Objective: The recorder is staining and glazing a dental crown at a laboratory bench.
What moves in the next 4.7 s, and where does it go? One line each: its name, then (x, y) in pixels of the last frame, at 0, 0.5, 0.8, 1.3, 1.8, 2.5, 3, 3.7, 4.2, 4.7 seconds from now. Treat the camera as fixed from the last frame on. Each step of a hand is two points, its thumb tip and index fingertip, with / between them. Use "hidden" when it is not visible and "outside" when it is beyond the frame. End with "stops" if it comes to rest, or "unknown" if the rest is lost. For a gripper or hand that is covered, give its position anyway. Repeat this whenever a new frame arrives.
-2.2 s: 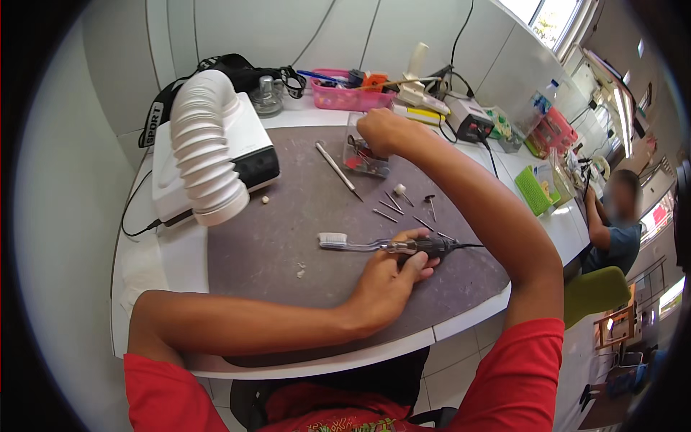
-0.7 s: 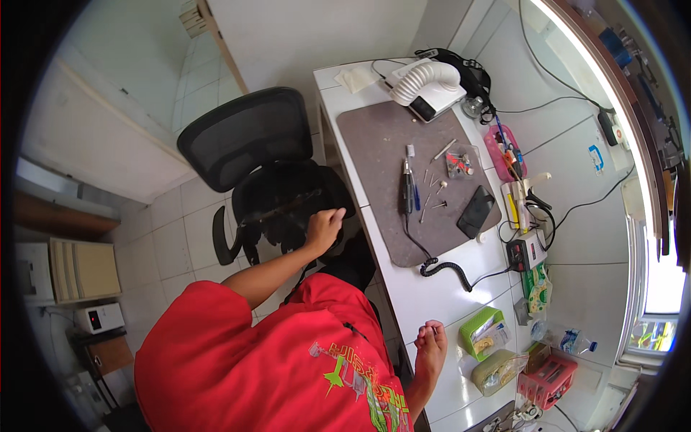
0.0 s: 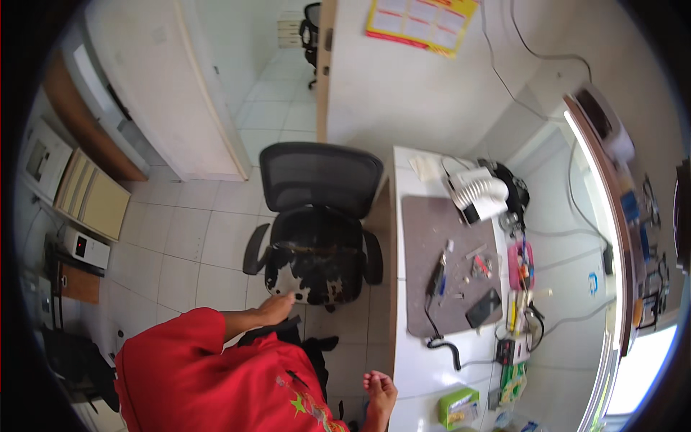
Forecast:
left hand: (291, 304)/(290, 302) (217, 263)/(219, 262) (184, 209)/(181, 215) (217, 144)/(222, 138) (286, 82)/(287, 84) (324, 46)/(325, 49) (351, 47)/(351, 49) (361, 90)/(362, 93) (353, 79)/(352, 80) (355, 66)/(353, 68)
right hand: (376, 376)/(373, 374) (251, 266)/(251, 266) (199, 210)/(202, 211) (224, 145)/(228, 147) (291, 86)/(292, 91) (343, 52)/(340, 55) (376, 43)/(376, 46) (382, 42)/(379, 43) (387, 46)/(384, 47) (382, 24)/(387, 24)

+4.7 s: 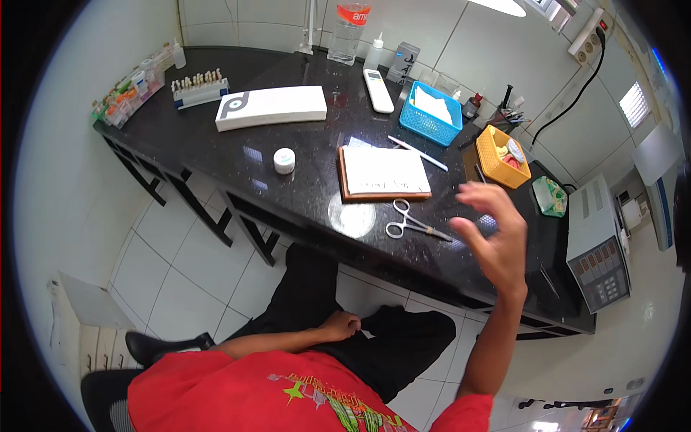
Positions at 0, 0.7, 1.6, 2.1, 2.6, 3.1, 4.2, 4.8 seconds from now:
notepad with brown cover: (383, 173) (428, 97) (445, 115) stops
metal locking forceps: (416, 226) (416, 226) (422, 232) (457, 249) (460, 212) (470, 223) (447, 250) (441, 252)
left hand: (356, 324)/(357, 328) (362, 302)/(364, 302) (391, 311)/(405, 300) (448, 258)/(454, 251) (450, 217)/(451, 209) (448, 204)/(448, 201) (436, 189)/(438, 186) (430, 194)/(437, 193)
right hand: (456, 222)/(468, 198) (430, 128)/(435, 80) (439, 246)/(443, 238) (469, 247)/(472, 242) (427, 255)/(440, 242) (433, 243)/(450, 232) (421, 279)/(442, 259) (422, 282)/(439, 261)

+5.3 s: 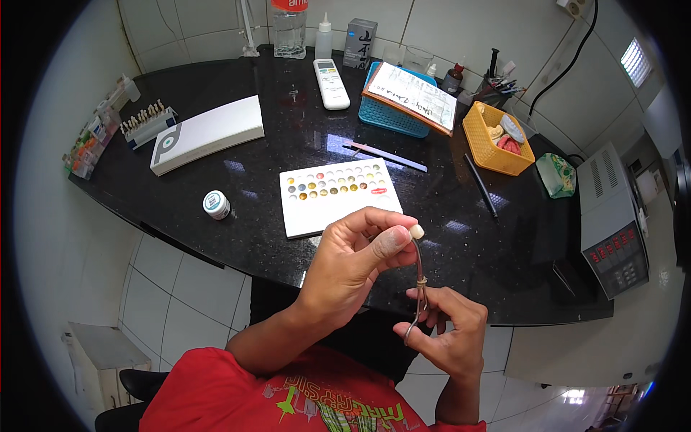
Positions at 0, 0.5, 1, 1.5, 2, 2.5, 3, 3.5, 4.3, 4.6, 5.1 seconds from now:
metal locking forceps: (421, 285) (439, 288) (412, 295) (389, 333) (357, 332) (336, 326) stops
white two-tooth dental crown: (417, 231) (444, 231) (406, 230) (398, 292) (361, 301) (326, 302) (315, 313) (325, 309) (341, 295) stops
dark fine-tipped brush: (480, 185) (480, 185) (480, 185) (476, 181) (543, 176) (467, 174) (457, 179) (456, 179) (412, 304) (381, 317) (382, 319)
left hand: (398, 232)/(410, 221) (363, 247)/(356, 273) (414, 285)/(421, 268) (390, 333)/(395, 323) (358, 324)/(359, 308) (333, 317)/(335, 300) (327, 320)/(328, 306) (331, 318)/(332, 303) (334, 314)/(335, 299) stops
right hand: (398, 326)/(414, 293) (411, 334)/(415, 304) (395, 341)/(398, 303) (498, 203)/(500, 187) (519, 194)/(520, 184) (428, 177)/(426, 173) (415, 186)/(419, 192) (416, 186)/(419, 191) (411, 310)/(430, 293) (364, 319)/(384, 302) (364, 322)/(383, 305)

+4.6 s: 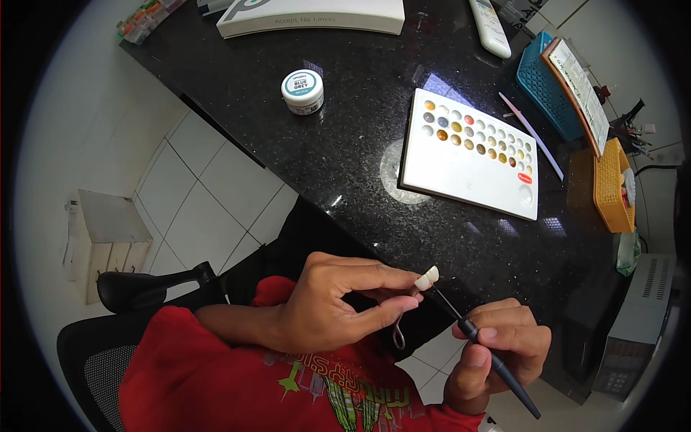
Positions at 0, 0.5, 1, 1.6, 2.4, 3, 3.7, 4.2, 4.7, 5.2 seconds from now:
metal locking forceps: (399, 322) (401, 322) (402, 322) (402, 322) (402, 320) (397, 322) (387, 324) (388, 324) (389, 322) (382, 324)
white two-tooth dental crown: (426, 279) (429, 279) (427, 277) (425, 278) (429, 271) (421, 278) (371, 296) (371, 300) (412, 286) (414, 275)
dark fine-tipped brush: (491, 355) (491, 353) (492, 353) (497, 353) (471, 371) (563, 349) (604, 220) (601, 216) (598, 291) (470, 323)
left hand: (405, 301)/(418, 282) (407, 303)/(419, 282) (403, 300)/(418, 283) (403, 300)/(414, 284) (406, 300)/(416, 282) (401, 301)/(416, 280) (382, 308)/(390, 291) (381, 309)/(389, 293) (396, 299)/(408, 281) (397, 295)/(412, 273)
right hand: (474, 353)/(495, 332) (469, 354)/(492, 334) (468, 352)/(490, 332) (468, 356)/(491, 335) (451, 365)/(473, 349) (549, 349)/(568, 321) (568, 225)/(572, 220) (564, 224)/(570, 218) (598, 323)/(608, 294) (463, 336)/(487, 316)

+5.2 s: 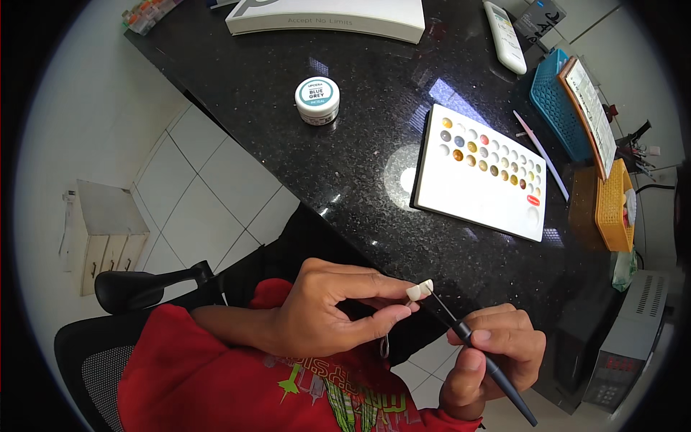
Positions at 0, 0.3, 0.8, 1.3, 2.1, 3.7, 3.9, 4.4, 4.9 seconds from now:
metal locking forceps: (387, 337) (389, 334) (388, 335) (388, 335) (404, 284) hidden (405, 286) stops
white two-tooth dental crown: (420, 291) (423, 291) (421, 292) (420, 293) (426, 277) hidden (429, 281) (429, 281) (430, 274)
left hand: (402, 309)/(418, 289) (403, 309)/(418, 287) (401, 309)/(417, 288) (400, 310)/(416, 289) (381, 292)/(401, 271) unknown
right hand: (468, 356)/(490, 335) (475, 357)/(492, 337) (471, 355)/(490, 335) (470, 353)/(491, 332) (490, 366)/(511, 340) (472, 355)/(492, 334) stops

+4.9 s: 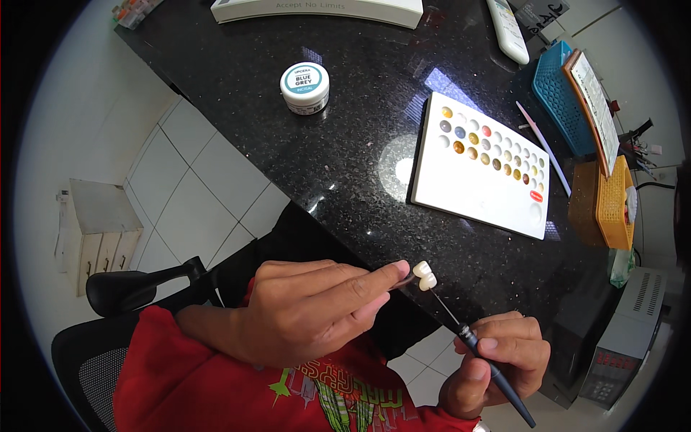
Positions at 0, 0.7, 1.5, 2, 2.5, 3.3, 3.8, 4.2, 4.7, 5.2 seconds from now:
metal locking forceps: (402, 283) (397, 281) (362, 328) (373, 333) (372, 324) (367, 324) (368, 324) (370, 322) stops
white two-tooth dental crown: (425, 275) (421, 268) (366, 299) (381, 287) (393, 262) (394, 263) (394, 263) (395, 266) (398, 272) (399, 279)
dark fine-tipped brush: (489, 364) (483, 363) (597, 280) (609, 297) (474, 350) (469, 348) (468, 341) (467, 347) (464, 353) (475, 357)
left hand: (374, 292)/(400, 261) (372, 291)/(395, 264) (368, 311)/(375, 296) (376, 311)/(382, 294) (378, 308)/(385, 296) (373, 307)/(384, 298) (375, 307)/(382, 300) (374, 310)/(381, 298) (381, 312)/(381, 300) (383, 313)/(383, 296)
right hand: (468, 366)/(490, 342) (466, 365)/(490, 339) (571, 253)/(577, 245) (584, 268)/(591, 258) (447, 347)/(484, 328) (440, 336)/(474, 323) (443, 332)/(475, 320) (444, 336)/(475, 321) (440, 349)/(475, 328) (451, 356)/(484, 334)

